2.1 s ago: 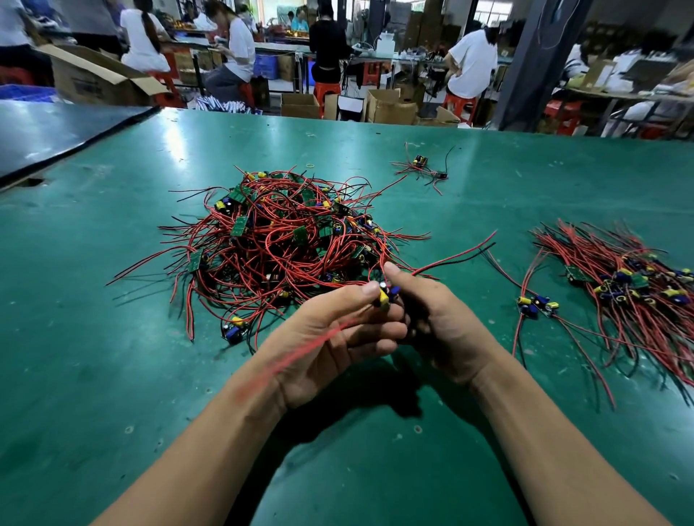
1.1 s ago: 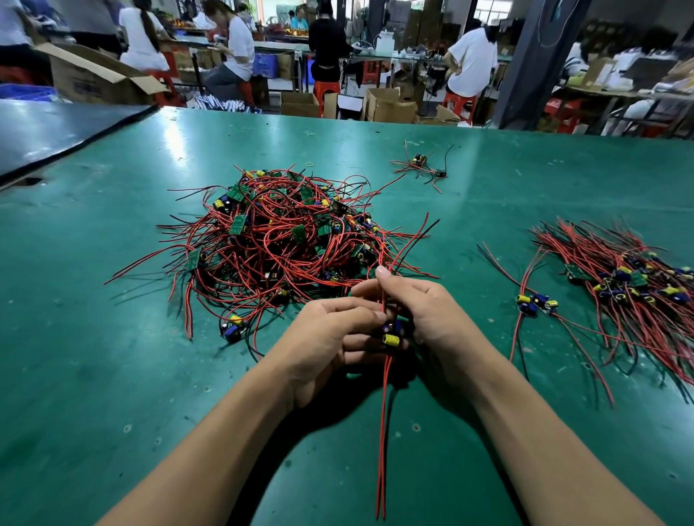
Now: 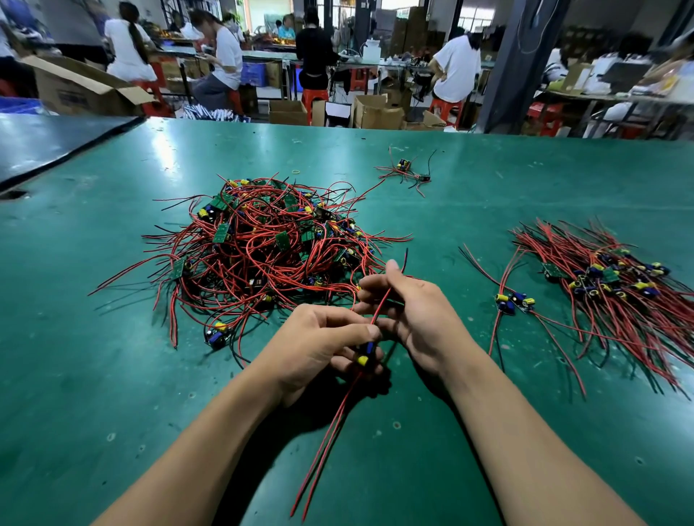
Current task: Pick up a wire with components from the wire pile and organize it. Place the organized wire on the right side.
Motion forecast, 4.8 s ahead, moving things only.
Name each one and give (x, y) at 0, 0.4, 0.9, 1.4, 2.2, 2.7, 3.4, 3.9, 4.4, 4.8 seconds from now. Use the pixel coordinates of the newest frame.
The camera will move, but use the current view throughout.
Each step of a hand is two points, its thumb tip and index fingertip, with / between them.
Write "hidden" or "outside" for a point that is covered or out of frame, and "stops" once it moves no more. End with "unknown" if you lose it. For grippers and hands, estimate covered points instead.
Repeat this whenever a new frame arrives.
red-wired circuit board with yellow and blue components: (365, 354) (355, 335) (361, 346) (368, 356) (363, 360) (364, 328) (410, 279) (443, 287) (476, 295) (500, 300)
red-wired circuit board with yellow and blue components: (216, 335) (216, 335) (216, 335) (216, 335) (216, 335) (216, 335) (216, 335) (216, 335) (216, 335) (253, 319)
left hand: (375, 333)/(377, 336) (360, 308)/(367, 319) (371, 323)/(379, 333) (382, 330)/(386, 341) (380, 333)/(381, 348) (350, 284)/(372, 306) (359, 300)/(365, 296) (367, 328)/(354, 336) (299, 323)/(299, 304) (303, 314)/(306, 300)
right hand: (384, 261)/(358, 288) (351, 279)/(332, 300) (368, 267)/(346, 293) (416, 248)/(397, 255) (396, 251)/(379, 265) (408, 243)/(393, 261) (393, 280)/(394, 257) (390, 295)/(392, 286) (421, 288)/(428, 289) (376, 284)/(375, 284)

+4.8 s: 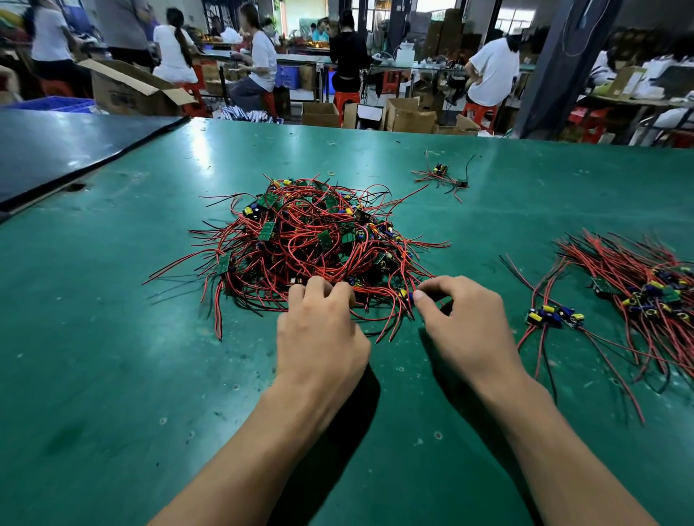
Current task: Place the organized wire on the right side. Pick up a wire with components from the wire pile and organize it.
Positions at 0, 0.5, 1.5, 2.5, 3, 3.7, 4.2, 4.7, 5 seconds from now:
red-wired circuit board with yellow and blue components: (296, 318) (339, 302) (389, 345) (385, 322) (474, 259) (395, 295) (383, 293) (396, 303) (402, 315)
left hand: (346, 316)/(347, 302) (374, 319)/(355, 320) (367, 318)/(382, 312) (352, 297)/(367, 294) (378, 297)/(379, 292) (391, 300)/(395, 294) (391, 302)/(387, 290) (403, 316)/(409, 301) (404, 326)/(411, 311)
right hand: (417, 290)/(415, 291) (453, 299)/(451, 295) (406, 309)/(402, 304) (379, 328)/(384, 314) (485, 245)/(459, 253) (403, 282)/(382, 293) (388, 288)/(384, 298) (410, 284)/(399, 289) (411, 276)/(403, 303)

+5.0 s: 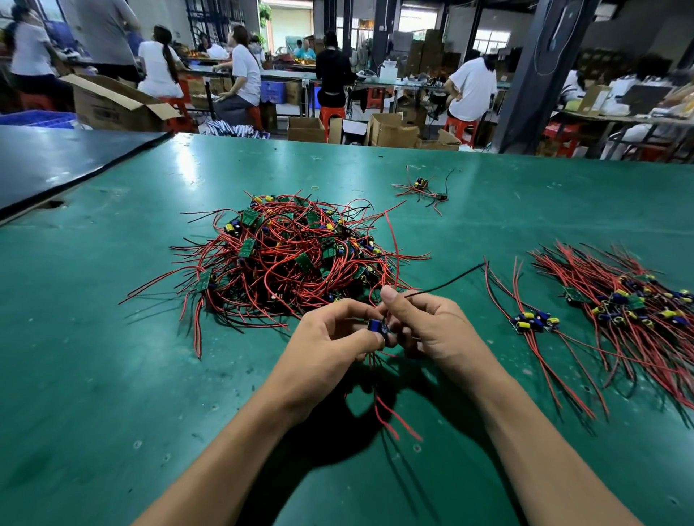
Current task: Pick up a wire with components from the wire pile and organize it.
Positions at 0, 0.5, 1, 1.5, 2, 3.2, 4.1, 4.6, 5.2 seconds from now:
red-wired circuit board with yellow and blue components: (376, 329) (370, 329) (374, 350) (371, 360) (366, 363) (358, 363) (365, 369) (354, 366) (361, 371)
left hand: (380, 339)/(386, 324) (368, 341)/(385, 330) (382, 319)/(395, 333) (382, 332)/(389, 344) (379, 338)/(390, 345) (376, 328)/(387, 343) (390, 334)/(396, 355) (376, 328)/(382, 346) (384, 335)/(389, 351)
right hand: (384, 290)/(378, 316) (382, 292)/(378, 313) (383, 288)/(362, 308) (370, 307)/(353, 312) (363, 308)/(352, 339) (367, 303)/(349, 324) (423, 274)/(403, 291) (388, 290)/(367, 305) (427, 277)/(395, 287)

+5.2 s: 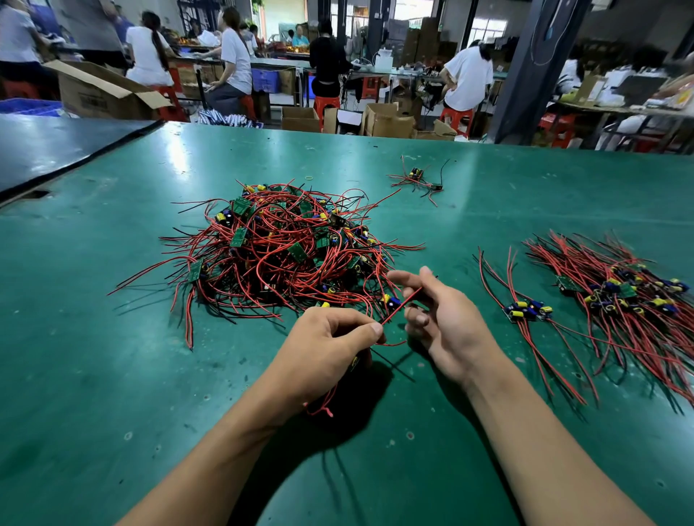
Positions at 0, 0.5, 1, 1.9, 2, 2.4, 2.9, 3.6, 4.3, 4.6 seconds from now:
red-wired circuit board with yellow and blue components: (355, 361) (354, 360) (351, 356) (346, 351) (346, 349) (347, 350) (350, 300) (355, 297) (383, 346) (386, 347)
left hand: (377, 325)/(383, 341) (375, 324)/(379, 340) (372, 320)/(374, 330) (373, 321)/(377, 337) (373, 321)/(377, 336) (369, 316)/(373, 332) (338, 275)/(339, 275) (344, 281)/(355, 289) (387, 331)/(373, 321) (380, 319)/(387, 328)
right hand: (421, 267)/(388, 277) (414, 259)/(383, 273) (394, 278)/(380, 298) (409, 268)/(398, 268) (408, 270)/(399, 271) (403, 268)/(397, 278) (350, 320)/(351, 312) (367, 293)/(362, 321) (378, 274)/(368, 296) (363, 286)/(352, 307)

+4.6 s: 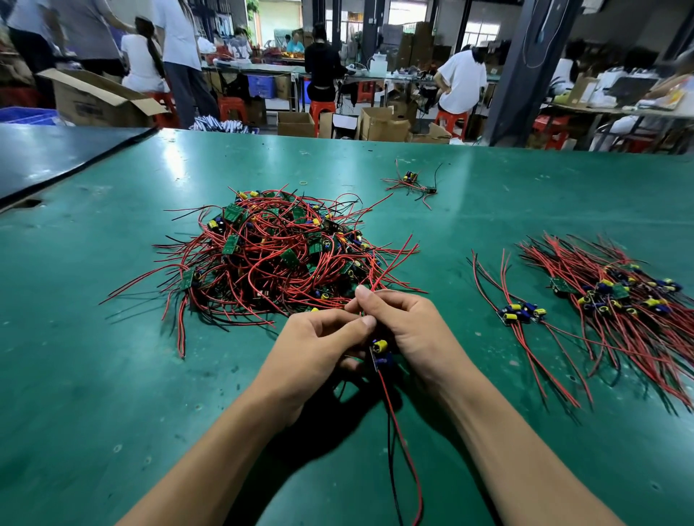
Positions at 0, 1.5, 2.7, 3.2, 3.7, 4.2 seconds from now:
red-wired circuit board with yellow and blue components: (380, 352) (352, 367) (346, 363) (346, 363) (355, 371) (359, 376)
left hand: (373, 325)/(380, 333) (373, 327)/(371, 345) (365, 325)/(371, 334) (369, 328)/(370, 344) (378, 336)/(378, 353) (382, 335)/(386, 353)
right hand: (355, 291)/(345, 313) (367, 291)/(371, 301) (356, 315)/(356, 313) (372, 311)/(380, 304) (398, 282)/(409, 286) (411, 281)/(411, 294)

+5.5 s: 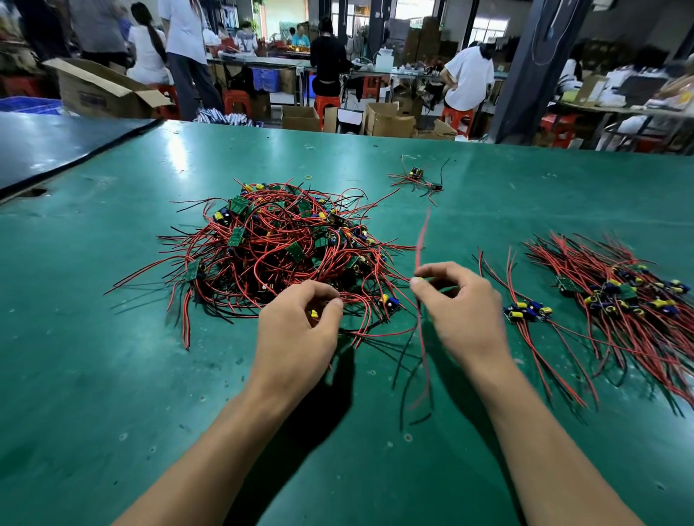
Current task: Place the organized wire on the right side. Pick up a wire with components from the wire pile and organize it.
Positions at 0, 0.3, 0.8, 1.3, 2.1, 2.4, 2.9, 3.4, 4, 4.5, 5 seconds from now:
red-wired circuit board with yellow and blue components: (434, 295) (465, 303) (514, 315) stops
red-wired circuit board with yellow and blue components: (314, 316) (323, 318) (324, 321) (318, 319) (329, 295) (318, 280) (338, 288) (367, 290) (373, 313) (372, 342) (361, 348)
left hand: (338, 301)/(339, 297) (347, 322)/(335, 304) (339, 316)/(336, 309) (340, 316)/(326, 287) (334, 299)/(328, 279) (321, 283)/(313, 270) (342, 291)/(333, 280) (358, 306)/(348, 286) (370, 312)/(368, 310) (378, 323)/(384, 326) (369, 325)/(381, 329)
right hand: (416, 283)/(415, 280) (451, 305)/(444, 301) (409, 303)/(407, 294) (426, 286)/(422, 284) (363, 319)/(355, 313) (359, 327)/(362, 330) (341, 324)/(345, 287) (388, 270)/(374, 299) (368, 285)/(374, 305) (371, 297)/(375, 308) (360, 306)/(365, 315)

